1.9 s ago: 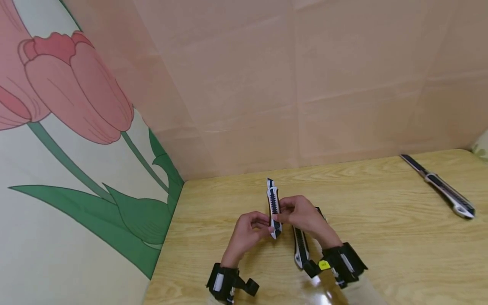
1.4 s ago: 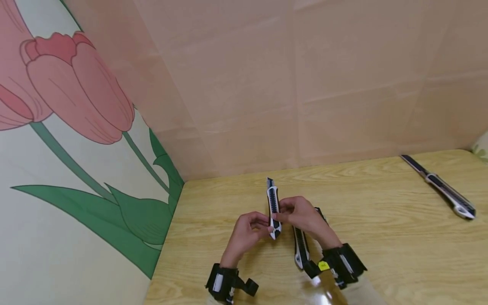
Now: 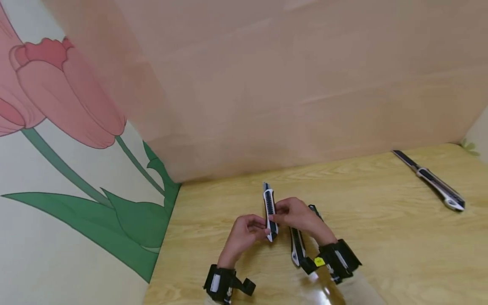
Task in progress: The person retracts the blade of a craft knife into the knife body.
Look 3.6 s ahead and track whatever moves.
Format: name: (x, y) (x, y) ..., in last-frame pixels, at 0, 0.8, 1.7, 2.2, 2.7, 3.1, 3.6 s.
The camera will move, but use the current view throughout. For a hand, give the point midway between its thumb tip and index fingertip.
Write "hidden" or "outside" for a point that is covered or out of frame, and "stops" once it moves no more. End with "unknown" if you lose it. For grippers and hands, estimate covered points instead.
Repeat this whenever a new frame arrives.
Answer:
black and white craft knife: (270, 213) (269, 233) (271, 239) (270, 236) (268, 227) stops
left hand: (281, 228) (279, 249) (280, 253) (280, 251) (278, 242) stops
right hand: (283, 218) (292, 207) (297, 202) (293, 212) (281, 229) stops

